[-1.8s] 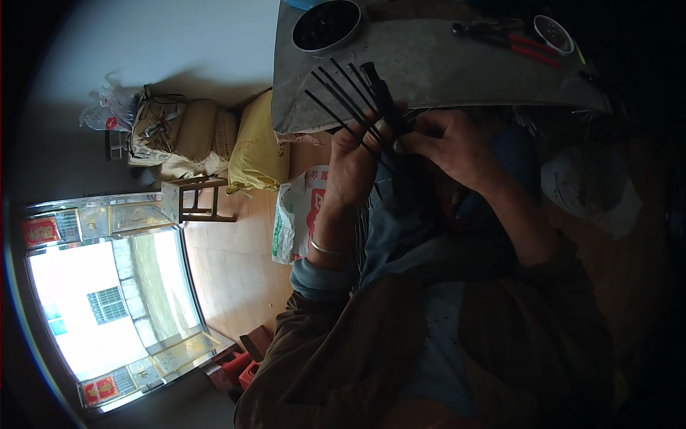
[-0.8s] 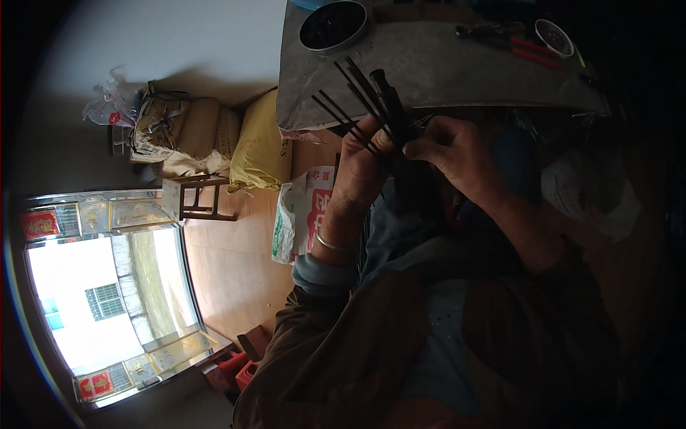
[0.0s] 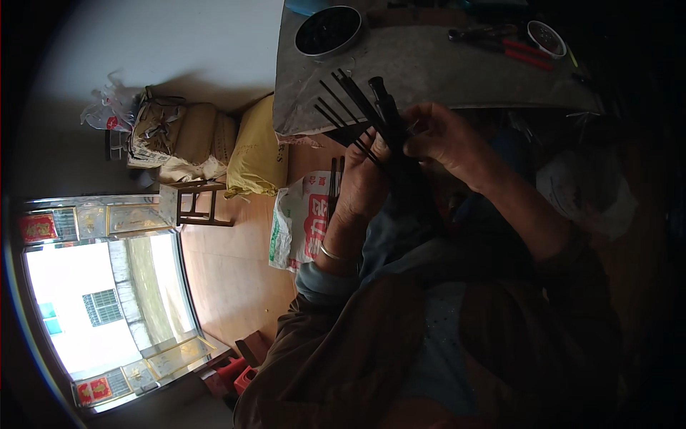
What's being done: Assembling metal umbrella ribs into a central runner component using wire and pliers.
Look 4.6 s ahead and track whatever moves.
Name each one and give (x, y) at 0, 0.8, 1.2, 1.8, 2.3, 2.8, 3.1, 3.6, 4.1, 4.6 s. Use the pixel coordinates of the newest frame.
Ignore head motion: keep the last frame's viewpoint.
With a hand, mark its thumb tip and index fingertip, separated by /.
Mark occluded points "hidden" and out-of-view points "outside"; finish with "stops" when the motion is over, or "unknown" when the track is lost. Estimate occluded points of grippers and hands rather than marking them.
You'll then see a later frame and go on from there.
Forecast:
black umbrella rib bundle with runner: (394, 139) (405, 123) (420, 112) (405, 121) (402, 114) (411, 112) (414, 111) (423, 107) stops
red-handled pliers: (504, 47) (504, 47) (504, 47) (492, 46) (504, 65) (485, 127) (487, 155) (496, 175) (494, 174) (493, 161)
left hand: (385, 133)/(406, 119) (379, 103)/(414, 98) (392, 103)/(423, 94) (375, 106)/(416, 115) (371, 99)/(414, 114) (380, 99)/(420, 107) (384, 99)/(424, 116) (413, 103)/(439, 125) (407, 101)/(438, 122) (405, 102)/(437, 124)
right hand: (402, 142)/(403, 125) (425, 115)/(429, 110) (443, 99)/(438, 101) (503, 62)/(512, 53) (500, 91)/(511, 86) (511, 133)/(514, 118) (503, 183)/(503, 169) (513, 204)/(505, 200) (511, 202)/(504, 193) (511, 202)/(505, 180)

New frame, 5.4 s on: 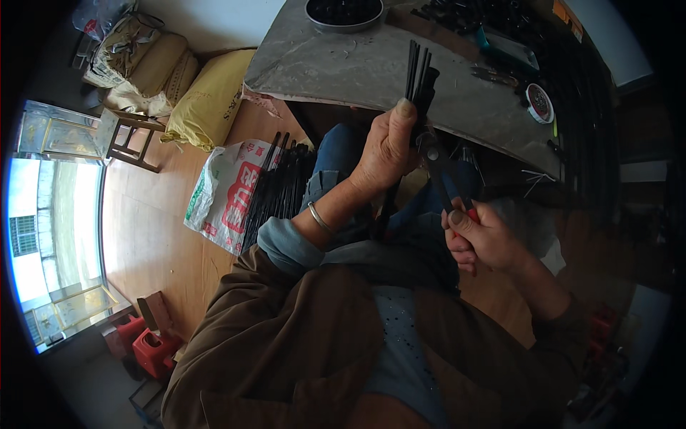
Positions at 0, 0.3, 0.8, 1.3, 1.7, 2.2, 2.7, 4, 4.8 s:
black umbrella rib bundle with runner: (418, 118) (420, 117) (403, 105) (398, 101) (409, 101) (407, 103) (420, 110) (422, 118) (415, 116)
red-handled pliers: (451, 191) (473, 185) (483, 164) (482, 154) (475, 158) (468, 172) (460, 198) (457, 205) (476, 178)
left hand: (405, 98)/(425, 134) (406, 96)/(428, 132) (412, 103)/(424, 120) (420, 102)/(414, 123) (411, 100)/(419, 123) (429, 106)/(417, 124) (429, 113)/(431, 132) (423, 117)/(429, 138) (424, 111)/(435, 131)
right hand: (450, 211)/(447, 227) (469, 207)/(471, 218) (496, 185)/(508, 166) (495, 184)/(506, 165) (496, 180)/(503, 158) (479, 193)/(490, 179) (470, 234)/(454, 225) (466, 228)/(465, 209) (489, 214)/(481, 184)

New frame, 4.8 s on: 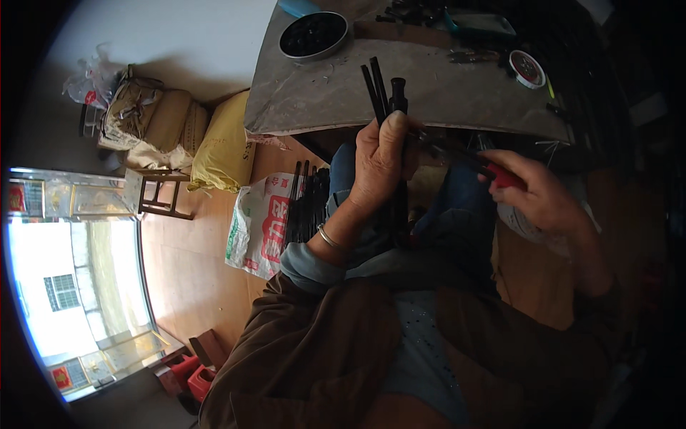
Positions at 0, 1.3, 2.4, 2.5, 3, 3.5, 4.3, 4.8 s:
black umbrella rib bundle with runner: (397, 120) (403, 133) (394, 124) (370, 126) (401, 117) (405, 122) (374, 134) (369, 137)
red-handled pliers: (477, 164) (471, 180) (458, 176) (481, 167) (517, 54) (531, 43) (430, 86) (399, 82)
left hand: (401, 114)/(422, 129) (391, 100)/(426, 132) (381, 90)/(415, 116) (358, 90)/(394, 111) (387, 87)/(419, 115) (394, 90)/(424, 116) (353, 106)/(387, 104) (350, 113)/(381, 114)
right hand: (498, 197)/(485, 169) (471, 199)/(462, 201) (459, 195)/(465, 207) (487, 169)/(492, 162) (524, 65)/(528, 61) (532, 57)/(537, 58) (411, 102)/(407, 112) (381, 96)/(382, 100)

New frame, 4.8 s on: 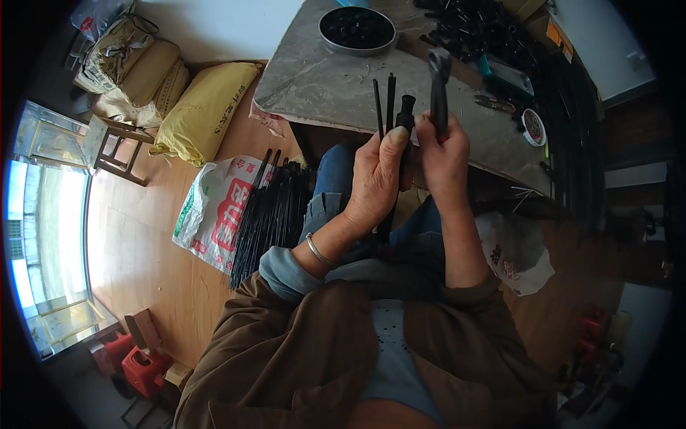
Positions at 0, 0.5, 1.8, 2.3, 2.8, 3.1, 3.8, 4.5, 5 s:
black umbrella rib bundle with runner: (403, 156) (391, 149) (398, 147) (384, 140) (413, 143) (410, 145) (412, 144) (421, 146) (413, 116)
red-handled pliers: (439, 110) (443, 125) (443, 132) (448, 197) (454, 211) (453, 212) (464, 205) (464, 197) (474, 121)
left hand: (398, 128)/(415, 136) (379, 114)/(408, 119) (389, 116)/(418, 125) (374, 108)/(412, 138) (392, 106)/(428, 141) (401, 108)/(434, 151) (400, 108)/(432, 152) (417, 111)/(436, 149) (424, 73)/(420, 96)
right hand: (419, 118)/(415, 121) (420, 127)/(410, 142) (417, 133)/(410, 144) (439, 208)/(430, 204) (447, 228)/(440, 227) (445, 218)/(432, 215) (453, 208)/(450, 209) (452, 203)/(456, 203) (456, 126)/(475, 116)

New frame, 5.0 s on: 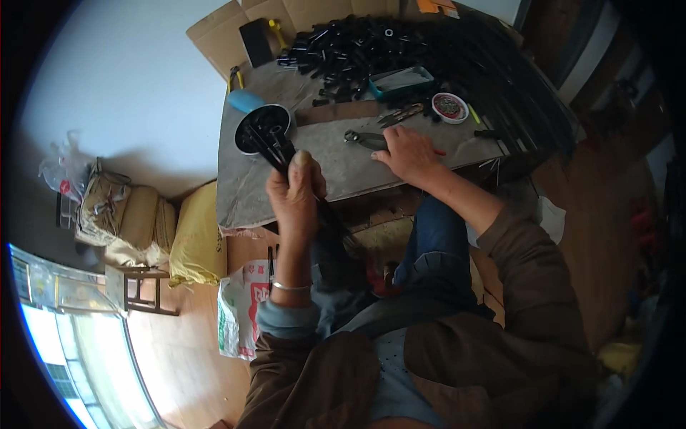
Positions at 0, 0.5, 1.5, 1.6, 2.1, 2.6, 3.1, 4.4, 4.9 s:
black umbrella rib bundle with runner: (305, 188) (381, 223) (363, 235) (361, 237) (361, 244) (365, 239) (366, 229) (347, 213) (349, 217)
left hand: (291, 153)/(305, 168) (252, 215)/(287, 215) (353, 192)/(352, 194) (340, 188)/(352, 197) (351, 204)/(358, 208) (357, 191)/(354, 199) (349, 182)/(350, 192) (272, 114)/(268, 107) (326, 164)/(343, 161)
right hand: (377, 156)/(389, 137) (442, 216)/(423, 203) (359, 211)/(364, 212) (361, 211)/(363, 212) (366, 217)/(372, 217) (367, 214)/(373, 213) (371, 208)/(370, 207) (348, 197)/(346, 196) (346, 199)/(342, 199)

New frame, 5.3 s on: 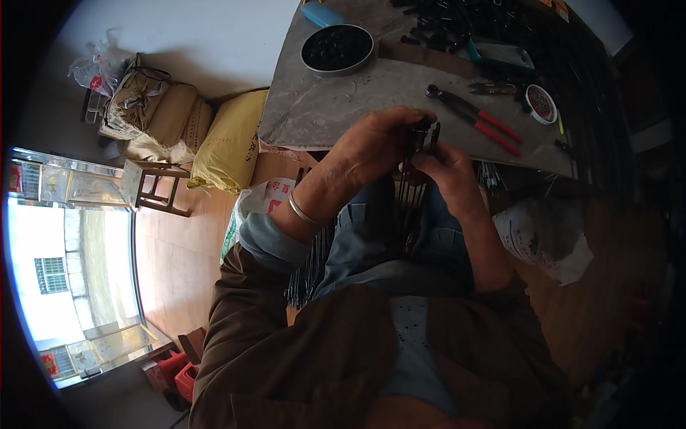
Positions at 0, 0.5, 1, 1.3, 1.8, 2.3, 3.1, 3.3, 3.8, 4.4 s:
black umbrella rib bundle with runner: (413, 180) (413, 182) (416, 181) (417, 183) (418, 180) (419, 179) (425, 185) (424, 189) (421, 181) (422, 184)
black plastic notched cap: (422, 123) (422, 125) (428, 125) (428, 125) (430, 117) (429, 115) (435, 132) (435, 142) (432, 123) (416, 134)
left hand: (412, 115)/(431, 120) (415, 110)/(423, 116) (423, 108)/(429, 114) (427, 107)/(429, 115) (434, 132)/(436, 114) (429, 124)/(428, 106) (428, 138)/(437, 124) (430, 144)/(442, 132) (422, 122)/(429, 114) (418, 148)/(418, 132)
right hand: (415, 156)/(410, 155) (417, 155)/(414, 158) (420, 152)/(416, 155) (421, 151)/(417, 154) (421, 148)/(420, 154) (421, 145)/(419, 152) (428, 156)/(424, 164) (424, 164)/(422, 169) (422, 148)/(423, 161) (422, 156)/(419, 161)

